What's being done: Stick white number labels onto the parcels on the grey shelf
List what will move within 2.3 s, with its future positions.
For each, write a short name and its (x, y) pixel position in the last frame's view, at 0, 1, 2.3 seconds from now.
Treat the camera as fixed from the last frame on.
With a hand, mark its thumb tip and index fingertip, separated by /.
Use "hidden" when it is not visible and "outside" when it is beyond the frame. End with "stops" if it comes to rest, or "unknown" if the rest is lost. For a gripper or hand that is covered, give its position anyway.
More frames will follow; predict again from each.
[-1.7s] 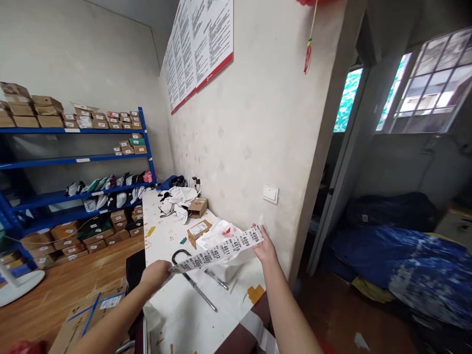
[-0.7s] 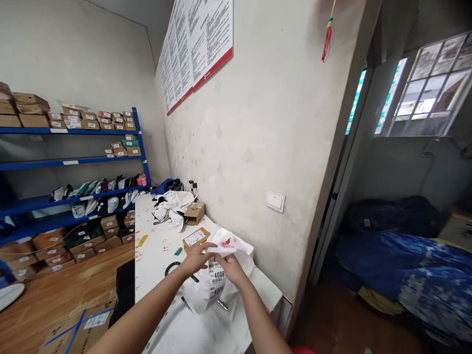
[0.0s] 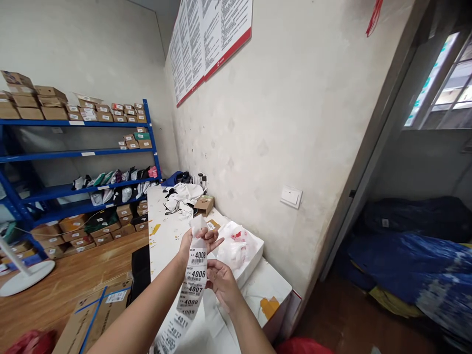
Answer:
long strip of white number labels: (187, 305) (189, 316) (203, 321)
white number label 4008: (198, 256) (217, 261) (241, 234)
white number label 4006: (196, 274) (212, 279) (224, 262)
left hand: (203, 227)/(197, 236) (218, 259)/(215, 264) (220, 263)/(215, 271)
right hand: (207, 268)/(203, 267) (220, 261)/(222, 258) (222, 264)/(242, 238)

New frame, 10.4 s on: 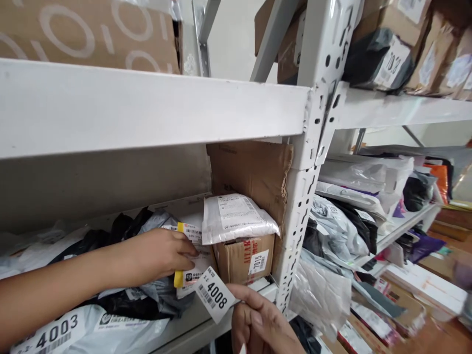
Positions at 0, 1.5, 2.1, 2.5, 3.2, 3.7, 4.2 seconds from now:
white number label 4008: (215, 294) (190, 270) stops
small white parcel with yellow edges: (192, 260) (185, 268) (191, 265) (191, 268) (191, 263) (191, 258) (191, 258)
left hand: (184, 268)/(195, 273) (188, 264)/(193, 262) (187, 264)/(197, 263) (191, 264)/(195, 255) unknown
right hand: (251, 309)/(223, 291) (193, 278)/(189, 261) (226, 316)/(219, 270) (259, 316)/(246, 273) outside/(293, 305) outside/(302, 351) outside

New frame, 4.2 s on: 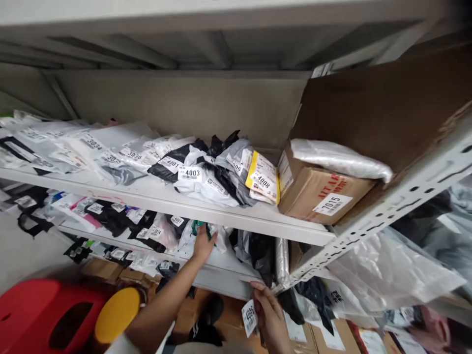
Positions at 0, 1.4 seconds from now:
right hand: (257, 287)/(252, 285) (239, 230)/(239, 232)

